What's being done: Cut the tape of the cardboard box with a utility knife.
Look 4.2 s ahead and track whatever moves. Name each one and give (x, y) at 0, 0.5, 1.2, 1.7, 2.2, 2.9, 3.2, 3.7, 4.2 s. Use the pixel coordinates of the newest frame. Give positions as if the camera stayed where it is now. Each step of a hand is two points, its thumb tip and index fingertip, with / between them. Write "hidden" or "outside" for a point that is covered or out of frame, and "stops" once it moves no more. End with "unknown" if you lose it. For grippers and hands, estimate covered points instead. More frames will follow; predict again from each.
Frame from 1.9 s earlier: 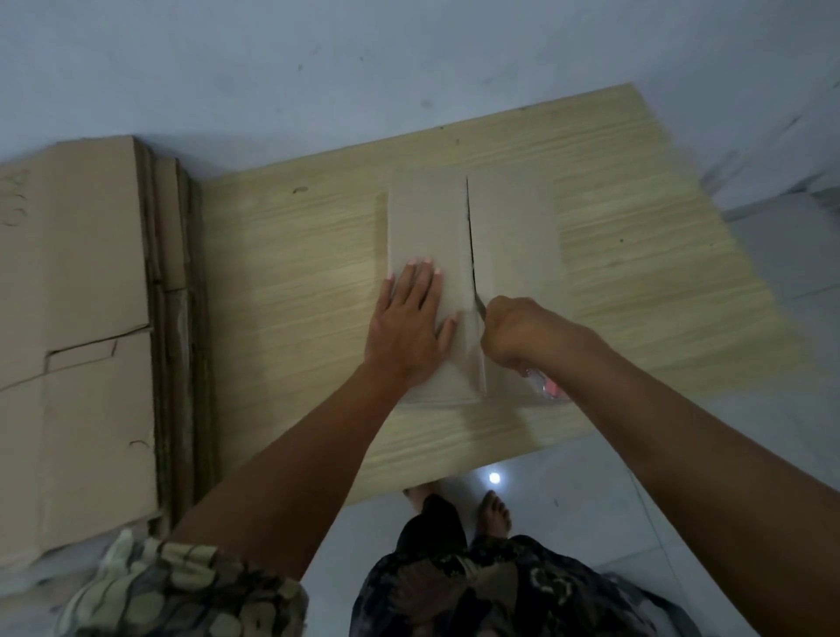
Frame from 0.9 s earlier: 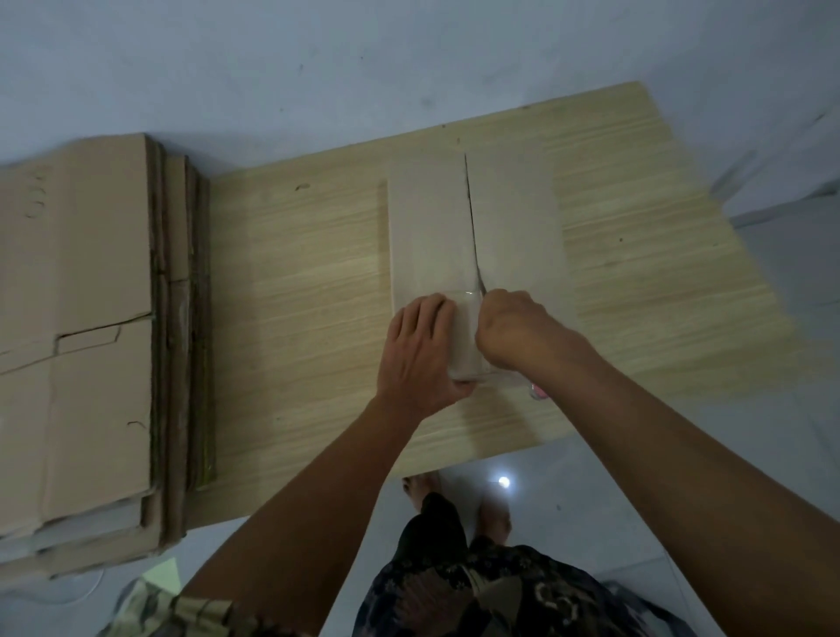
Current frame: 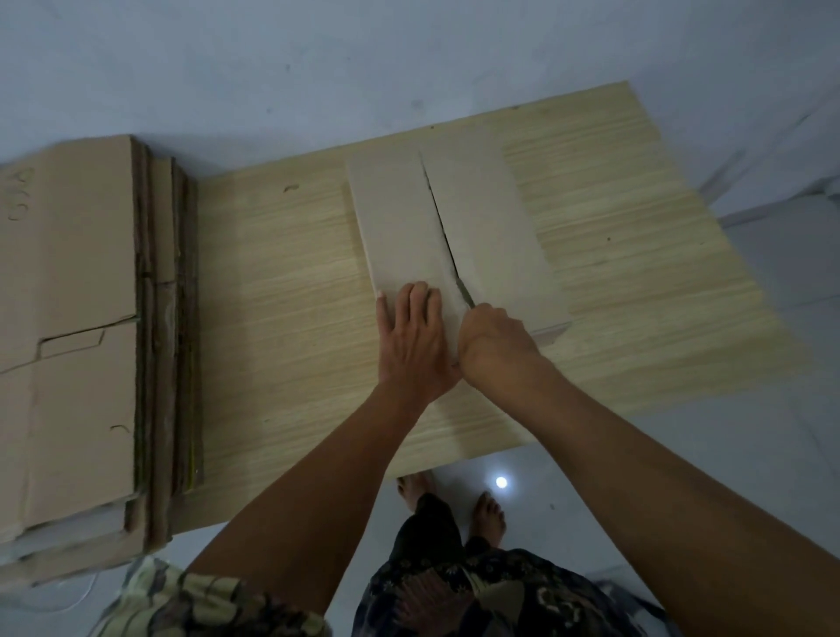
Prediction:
brown cardboard box: (450, 250) (443, 244) (437, 240) (436, 236) (439, 234) (440, 236) stops
pink and clear utility knife: (488, 339) (494, 362) (483, 352) (492, 371) (488, 361) (498, 369) (496, 362) (511, 390) (525, 415)
left hand: (468, 352)/(428, 294) (466, 342)/(425, 285) (464, 357)/(425, 297) (465, 338)/(425, 293) (473, 338)/(425, 293) (474, 341)/(426, 292) (470, 337)/(425, 289) (468, 350)/(435, 281) (483, 269)/(446, 266)
right hand: (469, 343)/(477, 324) (469, 338)/(475, 334) (470, 351)/(470, 384) (473, 357)/(468, 369) (471, 361)/(480, 348) (481, 364)/(491, 344) (474, 356)/(487, 345) (498, 367)/(506, 371) (505, 367)/(502, 407)

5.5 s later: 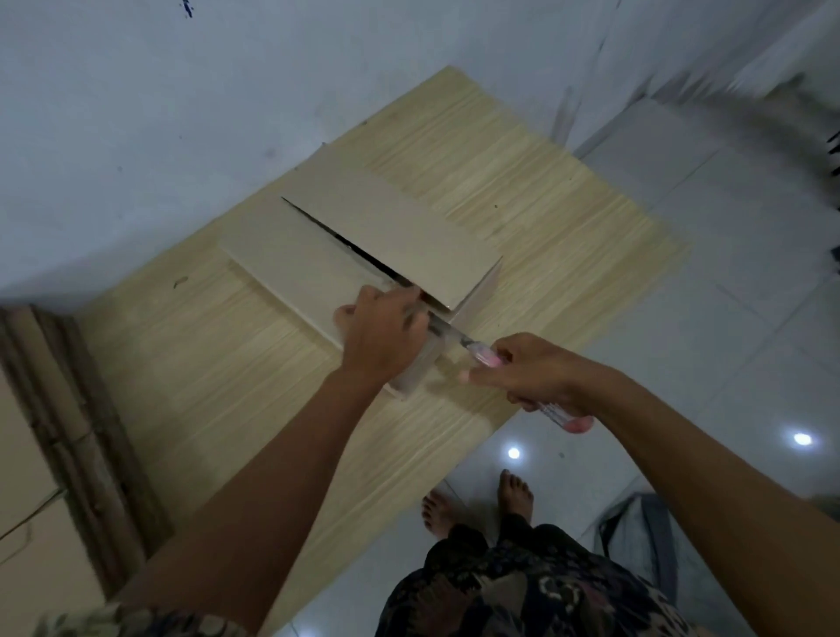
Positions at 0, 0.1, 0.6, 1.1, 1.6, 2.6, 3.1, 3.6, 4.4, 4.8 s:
brown cardboard box: (365, 259) (365, 259) (358, 258) (362, 255) (357, 251) (368, 295) (385, 316) (392, 293) (385, 304) (372, 316)
pink and clear utility knife: (509, 370) (516, 376) (517, 373) (515, 382) (499, 382) (412, 256) (365, 168) (414, 167) (424, 174) (426, 182)
left hand: (419, 310)/(422, 304) (424, 324)/(423, 311) (427, 307)/(414, 306) (435, 296)/(418, 300) (425, 287)/(416, 291) (384, 316)/(352, 290) (302, 211)/(289, 212) (340, 191)/(341, 195) (350, 196)/(354, 199) (355, 201)/(360, 204)
right hand: (460, 369)/(493, 375) (473, 380)/(493, 383) (481, 344)/(480, 361) (482, 353)/(483, 379) (459, 349)/(458, 376) (392, 239)/(399, 260) (357, 166)/(362, 176) (407, 164)/(393, 168) (418, 169)/(403, 175) (417, 182)/(405, 192)

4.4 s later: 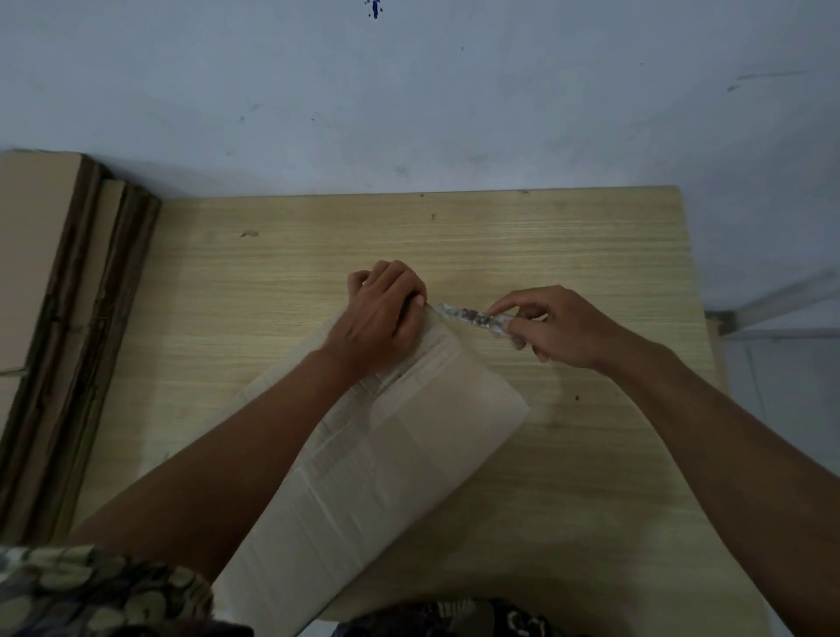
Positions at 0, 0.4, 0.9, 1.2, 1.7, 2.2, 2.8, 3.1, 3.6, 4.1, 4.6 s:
brown cardboard box: (352, 440) (328, 445) (323, 445) (318, 442) (310, 433) (302, 425) (295, 419) (294, 420) (283, 410) (274, 406) (263, 402)
pink and clear utility knife: (509, 328) (502, 341) (500, 349) (494, 357) (499, 372) (495, 373) (489, 376) (491, 381) (491, 390) (474, 390) (468, 391)
left hand: (413, 296)/(417, 301) (415, 305)/(418, 310) (421, 316)/(421, 317) (427, 321)/(419, 323) (428, 316)/(415, 319) (429, 315)/(412, 322) (429, 319)/(410, 325) (434, 326)/(416, 330) (415, 326)/(414, 314) (407, 318)/(383, 306) (399, 309)/(384, 287)
right hand: (507, 319)/(486, 312) (493, 334)/(472, 333) (482, 334)/(460, 333) (465, 336)/(439, 345) (466, 360)/(454, 343) (462, 364)/(448, 349) (458, 372)/(445, 357) (455, 374)/(440, 362) (455, 383)/(439, 370) (445, 379)/(431, 364) (436, 379)/(420, 363)

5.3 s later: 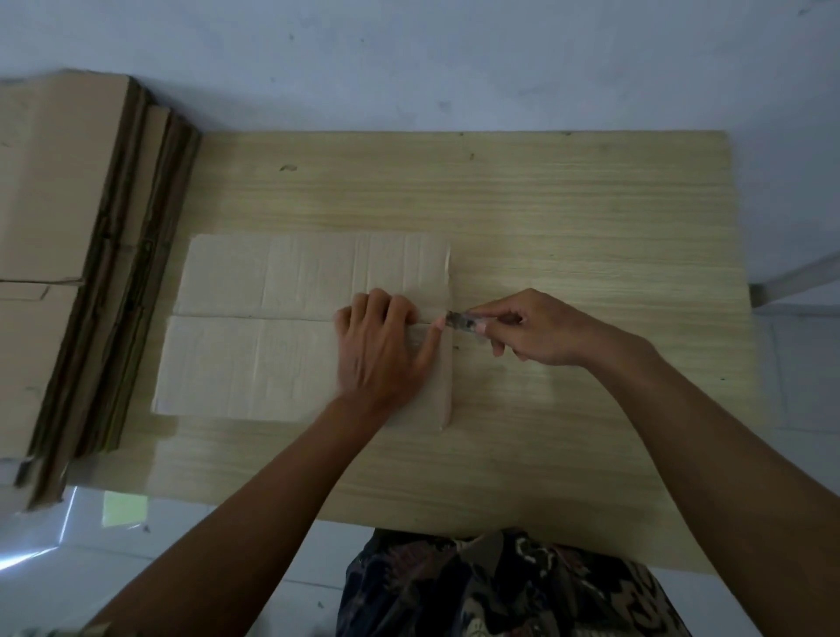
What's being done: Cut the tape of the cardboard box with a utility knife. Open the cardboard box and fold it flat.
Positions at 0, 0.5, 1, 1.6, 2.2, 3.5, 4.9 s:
brown cardboard box: (308, 326) (319, 323) (332, 314) (324, 288) (306, 321) (294, 334) (301, 305)
pink and clear utility knife: (503, 332) (519, 349) (525, 356) (546, 347) hidden hidden (526, 384)
left hand: (434, 319)/(405, 326) (439, 318)/(413, 331) (438, 312)/(414, 327) (428, 281)/(411, 295) (390, 333)/(370, 350) (231, 346)/(187, 351) (279, 251)/(287, 192)
right hand: (478, 321)/(459, 311) (490, 334)/(473, 328) (486, 337)/(468, 328) (536, 341)/(523, 315) (450, 288)/(458, 262) (388, 296)/(446, 272) (284, 299)/(333, 332)

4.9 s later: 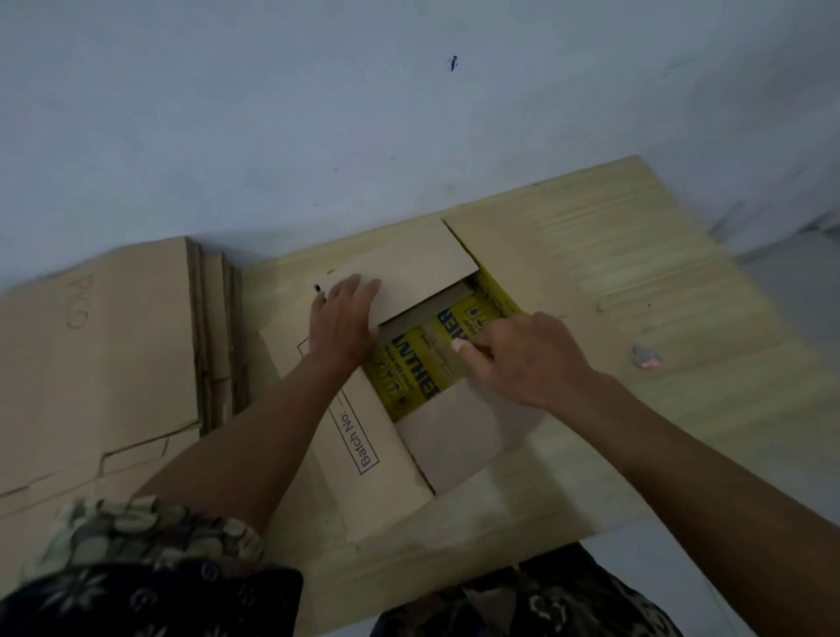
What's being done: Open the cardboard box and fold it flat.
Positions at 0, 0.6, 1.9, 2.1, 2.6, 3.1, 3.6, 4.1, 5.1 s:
brown cardboard box: (433, 357) (453, 369) (476, 330) (484, 333) (504, 337) (512, 354) (483, 334) (413, 361) (334, 398)
left hand: (378, 328)/(372, 278) (368, 231)/(360, 208) (427, 248)/(406, 226) (525, 266)/(481, 261) (580, 301)/(583, 307) (606, 150)/(534, 215) (436, 242)/(442, 239) (253, 317)/(264, 315) (418, 419)/(374, 344)
right hand: (454, 340)/(488, 358) (505, 483)/(500, 460) (502, 383)/(519, 404) (539, 369)/(544, 384) (622, 329)/(666, 306) (549, 321)/(530, 263) (564, 291)/(542, 295) (507, 278)/(520, 290) (450, 336)/(417, 339)

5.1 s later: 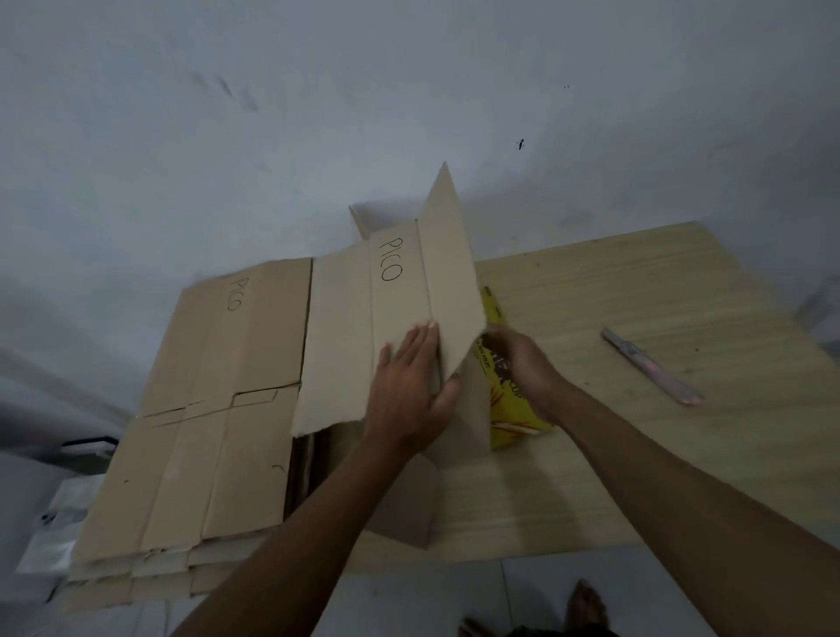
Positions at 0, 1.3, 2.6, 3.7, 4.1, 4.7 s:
brown cardboard box: (400, 355) (440, 388) (475, 409) (213, 444) (222, 420) (219, 411)
left hand: (456, 369)/(433, 323) (483, 371)/(473, 341) (436, 327)/(421, 340) (139, 363)/(134, 382) (168, 348)/(154, 363) (202, 334)/(173, 325)
right hand: (490, 325)/(465, 325) (551, 299)/(504, 321) (546, 340)/(566, 333) (283, 329)/(290, 322) (294, 329)/(301, 315) (259, 332)/(296, 306)

